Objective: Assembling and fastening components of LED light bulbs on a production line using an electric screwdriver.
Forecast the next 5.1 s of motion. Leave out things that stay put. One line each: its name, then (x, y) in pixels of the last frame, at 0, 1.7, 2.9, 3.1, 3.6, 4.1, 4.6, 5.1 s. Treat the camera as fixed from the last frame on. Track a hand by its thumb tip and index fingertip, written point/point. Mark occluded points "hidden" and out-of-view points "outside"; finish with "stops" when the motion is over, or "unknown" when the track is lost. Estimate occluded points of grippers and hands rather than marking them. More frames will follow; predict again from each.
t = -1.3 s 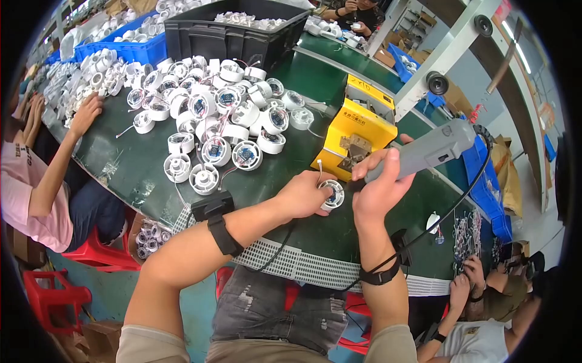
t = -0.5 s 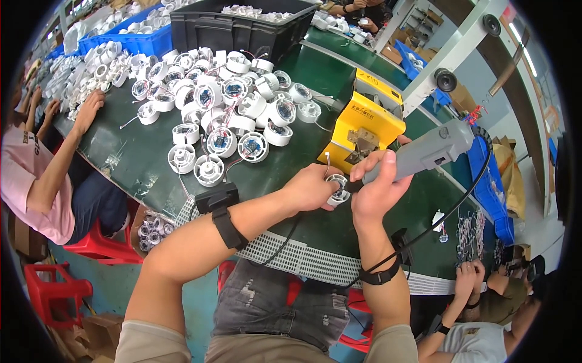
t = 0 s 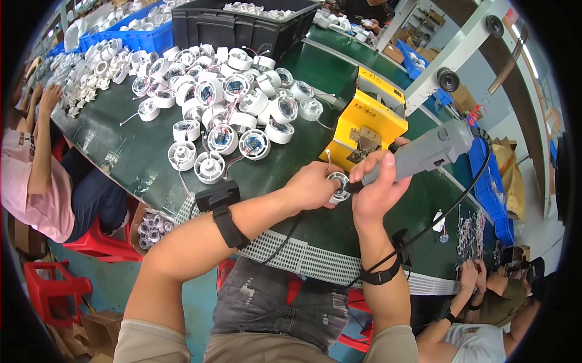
grey electric screwdriver: (420, 154) (383, 120) (383, 120) (383, 120) (383, 120) (383, 120) (434, 121) (433, 113)
white bulb housing with wired board: (439, 221) (351, 184) (348, 195) (350, 184) (360, 194) (354, 197) (336, 194) (338, 194)
left hand: (339, 182)/(343, 180) (352, 193)/(356, 174) (346, 172)/(352, 184) (338, 160)/(351, 169) (352, 185)/(366, 172) (356, 194)/(361, 174) (338, 187)/(342, 184) (339, 189)/(344, 184)
right hand: (390, 154)/(397, 137) (362, 187)/(353, 184) (343, 202)/(351, 194) (359, 197)/(367, 188) (355, 199)/(360, 189) (355, 195)/(358, 184) (400, 120)/(414, 105) (411, 108)/(416, 101)

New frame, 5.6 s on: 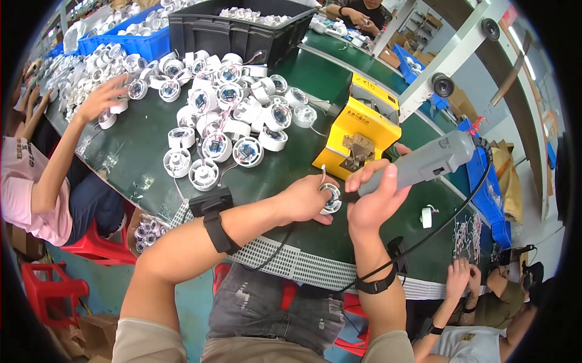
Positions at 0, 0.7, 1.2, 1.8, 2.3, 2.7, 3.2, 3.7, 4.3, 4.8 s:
grey electric screwdriver: (418, 165) (407, 166) (385, 133) stops
white bulb housing with wired board: (426, 217) (426, 217) (423, 215) (343, 213) (338, 204) (336, 197) (333, 201) (332, 201) (333, 200) (343, 196)
left hand: (332, 192)/(337, 190) (330, 193)/(335, 191) (307, 138)/(298, 125) (354, 215)/(361, 194) (347, 192)/(353, 191) (339, 175)/(351, 184) (341, 184)/(346, 184) (338, 173)/(346, 190) (337, 177)/(345, 185) (341, 180)/(356, 178)
right hand: (393, 162)/(399, 143) (370, 171)/(378, 149) (417, 222)/(430, 215) (359, 208)/(377, 175) (358, 209)/(356, 198) (362, 205)/(357, 202) (348, 206)/(343, 210) (338, 216)/(341, 214) (350, 206)/(358, 201) (363, 200)/(357, 195)

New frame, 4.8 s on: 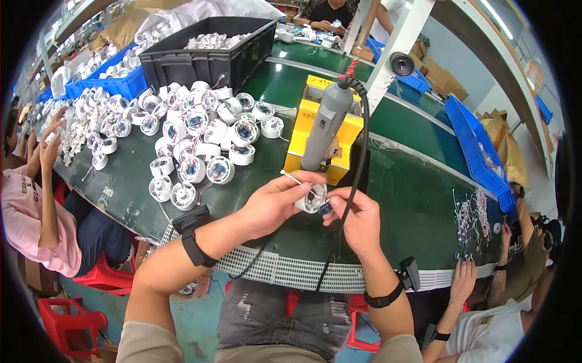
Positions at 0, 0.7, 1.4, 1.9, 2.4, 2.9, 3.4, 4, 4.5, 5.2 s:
grey electric screwdriver: (326, 125) (326, 125) (326, 125) (376, 103) (369, 98) (371, 130) (356, 153) (356, 150) (359, 149) (364, 149)
left hand: (307, 182)/(323, 177) (314, 194)/(331, 178) (313, 206)/(317, 189) (312, 207)/(316, 198) (311, 205)/(313, 198) (312, 200)/(313, 195) (310, 200)/(312, 195) (313, 199)/(317, 195) stops
right hand: (335, 198)/(330, 194) (321, 207)/(324, 195) (322, 191)/(331, 174) (358, 112)/(378, 94) (354, 107)/(368, 93) (356, 132)/(365, 118) (339, 159)/(350, 134) (350, 150)/(349, 132) unknown

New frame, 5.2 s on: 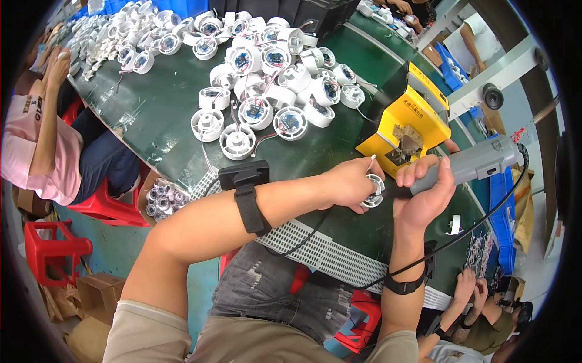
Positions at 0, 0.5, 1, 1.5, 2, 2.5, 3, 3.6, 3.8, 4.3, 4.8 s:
grey electric screwdriver: (462, 167) (463, 172) (446, 179) (436, 128) stops
white bulb housing with wired board: (372, 191) (371, 190) (357, 184) hidden hidden hidden hidden hidden hidden hidden hidden
white bulb housing with wired board: (454, 224) (454, 224) (454, 224) (449, 221) (404, 191) (374, 191) (369, 201) (370, 188) (376, 193) (376, 186) (382, 198)
left hand: (376, 187)/(379, 183) (380, 187)/(379, 182) (359, 175)/(361, 169) (328, 97)/(310, 51) (360, 147)/(365, 137) (372, 199)/(384, 179) (368, 203)/(389, 190) (375, 155)/(382, 176) (381, 169)/(388, 179) (372, 170)/(380, 169) (389, 182)/(406, 176)
right hand: (445, 159)/(446, 138) (427, 166)/(437, 144) (416, 182)/(422, 153) (439, 223)/(452, 217) (396, 203)/(417, 186) (376, 213)/(389, 187) (383, 202)/(372, 197) (382, 204)/(384, 208) (383, 200)/(384, 202) (385, 209)/(394, 198) (385, 206)/(388, 196)

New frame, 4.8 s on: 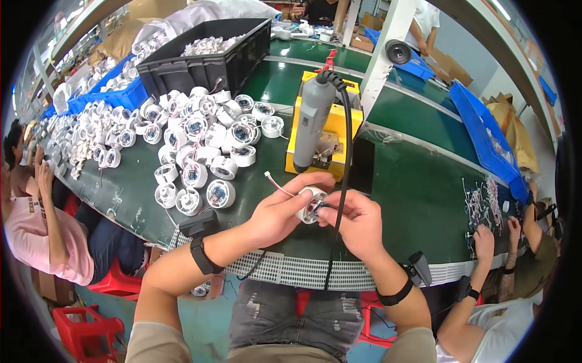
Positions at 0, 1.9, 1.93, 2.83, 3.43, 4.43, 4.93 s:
grey electric screwdriver: (312, 123) (362, 113) (374, 111) (381, 97) (388, 149) (374, 156) (320, 123)
left hand: (309, 189)/(329, 176) (317, 206)/(330, 195) (318, 206)/(330, 195) (317, 205)/(328, 194) (316, 203)/(325, 193) (319, 202)/(327, 192) (251, 140)/(211, 106)
right hand: (322, 210)/(323, 200) (337, 127)/(345, 101) (355, 120)/(356, 97) (361, 98)/(357, 88) (367, 156)/(355, 136) (344, 176)/(337, 148) (420, 189)/(444, 179)

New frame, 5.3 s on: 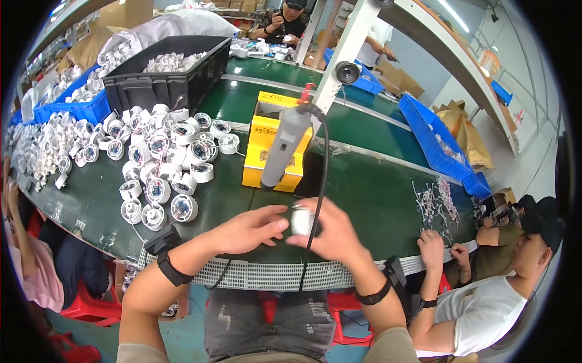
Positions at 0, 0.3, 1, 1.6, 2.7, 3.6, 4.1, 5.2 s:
grey electric screwdriver: (285, 147) (285, 147) (285, 147) (285, 147) (285, 147) (340, 115) (336, 114) (321, 158)
white bulb housing with wired board: (303, 222) (267, 209) (265, 207) (268, 214) (276, 209) (267, 213) (265, 209) (260, 208)
left hand: (283, 222)/(287, 214) (271, 208)/(277, 196) (254, 184)/(276, 193) (267, 195)/(282, 198) (268, 199)/(287, 179) (275, 212)/(278, 204) (274, 208)/(277, 202) (267, 203)/(273, 201)
right hand: (291, 241)/(302, 206) (273, 220)/(280, 185) (285, 210)/(284, 216) (276, 215)/(279, 216) (278, 213)/(285, 196) (304, 119)/(322, 99) (301, 120)/(312, 108) (285, 172)/(293, 151)

